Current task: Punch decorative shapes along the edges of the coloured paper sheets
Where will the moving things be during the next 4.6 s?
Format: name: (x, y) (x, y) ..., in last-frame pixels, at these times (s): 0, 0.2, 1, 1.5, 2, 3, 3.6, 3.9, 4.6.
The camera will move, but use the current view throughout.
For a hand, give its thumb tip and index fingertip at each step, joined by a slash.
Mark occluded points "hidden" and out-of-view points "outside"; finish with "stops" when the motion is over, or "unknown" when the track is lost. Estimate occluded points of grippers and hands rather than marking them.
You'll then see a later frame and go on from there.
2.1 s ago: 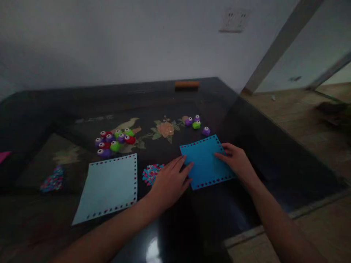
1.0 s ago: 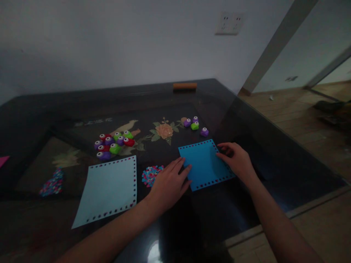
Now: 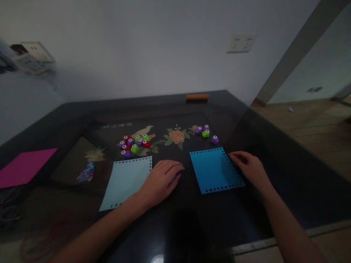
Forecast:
light blue punched paper sheet: (128, 180) (128, 180) (128, 180) (128, 180) (128, 180) (128, 181) (133, 172) (140, 164) (143, 164)
left hand: (178, 175)/(184, 170) (141, 166)/(147, 162) (120, 162)/(124, 159) (126, 169)/(127, 159) (127, 176)/(129, 160) (121, 167)/(119, 161) (121, 167)/(127, 163) (131, 176)/(128, 182) (135, 182)/(136, 183)
right hand: (232, 156)/(230, 156) (233, 155)/(231, 156) (171, 154)/(169, 153) (143, 170)/(144, 153) (144, 174)/(145, 157) (145, 172)/(143, 160) (144, 152)/(145, 150) (150, 145)/(151, 144) (150, 145)/(151, 143)

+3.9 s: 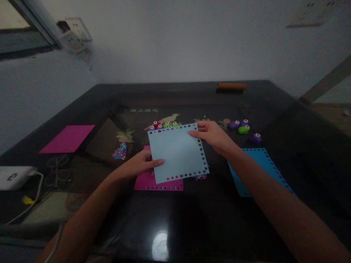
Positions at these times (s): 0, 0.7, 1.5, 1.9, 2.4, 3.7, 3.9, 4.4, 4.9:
light blue punched paper sheet: (177, 153) (180, 154) (183, 160) (187, 168) (189, 172) (188, 161) (186, 151) (188, 127) (183, 131)
green craft punch: (175, 125) (175, 125) (175, 125) (175, 125) (175, 125) (194, 123) (212, 134) (218, 155) (208, 161)
left hand: (165, 163)/(161, 169) (168, 170)/(167, 171) (169, 174)/(172, 170) (171, 181)/(177, 173) (172, 184)/(180, 170) (174, 175)/(177, 170) (175, 168)/(172, 168) (187, 148)/(181, 154) (186, 154)/(182, 156)
right hand: (188, 135)/(188, 133) (188, 134)/(188, 132) (195, 121)/(193, 130) (198, 122)/(196, 129) (181, 126)/(181, 128) (193, 127)/(193, 122) (208, 138)/(209, 130) (218, 155)/(216, 145) (206, 166)/(204, 157)

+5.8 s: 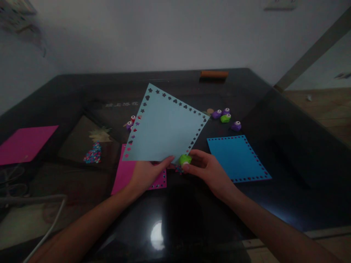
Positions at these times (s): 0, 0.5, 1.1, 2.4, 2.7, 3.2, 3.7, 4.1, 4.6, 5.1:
light blue punched paper sheet: (165, 128) (165, 131) (165, 131) (165, 133) (164, 133) (164, 133) (157, 127) (151, 123) (152, 123) (154, 122)
left hand: (172, 156)/(169, 153) (172, 156)/(168, 161) (172, 157)/(167, 159) (172, 161)/(171, 161) (174, 158)/(172, 153) (174, 159)/(173, 155) unknown
right hand: (181, 168)/(182, 155) (180, 168)/(181, 159) (181, 168)/(182, 161) (181, 167)/(181, 161) (180, 166)/(181, 160) (180, 166)/(181, 160) (179, 168)/(179, 158) (183, 159)/(178, 154) (191, 147)/(182, 156) (185, 153)/(178, 163)

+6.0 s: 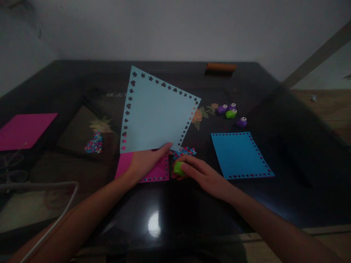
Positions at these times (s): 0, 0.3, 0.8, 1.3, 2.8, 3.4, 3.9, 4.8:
light blue punched paper sheet: (157, 115) (157, 115) (158, 119) (163, 117) (181, 131) (182, 131) (185, 132) (235, 137)
green craft punch: (179, 169) (186, 157) (180, 162) (198, 150) (216, 105) (218, 107) (222, 108) (222, 108)
left hand: (169, 144)/(170, 153) (170, 143)/(169, 150) (170, 143)/(171, 151) (169, 142)/(165, 151) (175, 149)/(173, 153) (176, 151)/(173, 155) (178, 150)/(174, 153) (220, 150)/(215, 152)
right hand: (180, 164)/(176, 171) (189, 154)/(181, 155) (183, 160)/(176, 160) (191, 161)/(191, 144) (213, 109)/(216, 102) (215, 112)/(217, 106) (233, 116)/(231, 110) (264, 133)/(255, 130)

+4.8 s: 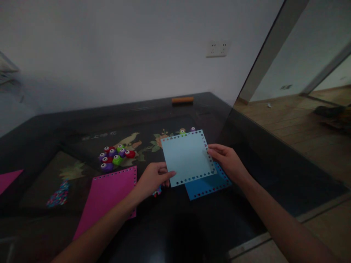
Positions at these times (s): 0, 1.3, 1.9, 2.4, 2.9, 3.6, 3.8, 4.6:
light blue punched paper sheet: (188, 158) (204, 169) (203, 170) (203, 171) (202, 173) stops
left hand: (176, 173)/(176, 175) (183, 185)/(186, 175) (183, 184)/(186, 172) (185, 186)/(187, 173) (184, 187)/(187, 174) (184, 187)/(186, 174) (185, 189)/(187, 175) (183, 185)/(186, 174)
right hand: (207, 150)/(204, 148) (215, 161)/(215, 154) (214, 162)/(214, 155) (214, 163)/(214, 155) (215, 161)/(215, 154) (213, 162)/(211, 156) stops

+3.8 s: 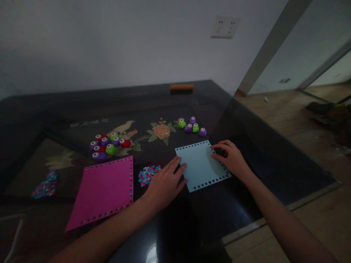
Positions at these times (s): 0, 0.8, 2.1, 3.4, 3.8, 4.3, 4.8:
pink punched paper sheet: (105, 190) (105, 190) (105, 190) (105, 190) (104, 189) (102, 189) (92, 181)
left hand: (184, 180)/(186, 166) (183, 176)/(185, 165) (95, 173)/(100, 163) (101, 186)/(101, 165) (101, 185)/(98, 167) (88, 175)/(87, 170) (76, 164)/(74, 165)
right hand: (213, 154)/(211, 148) (214, 153)/(211, 147) (199, 145)/(198, 139) (125, 177)/(121, 161) (126, 174)/(121, 163) (125, 175)/(121, 162) (115, 169)/(114, 161)

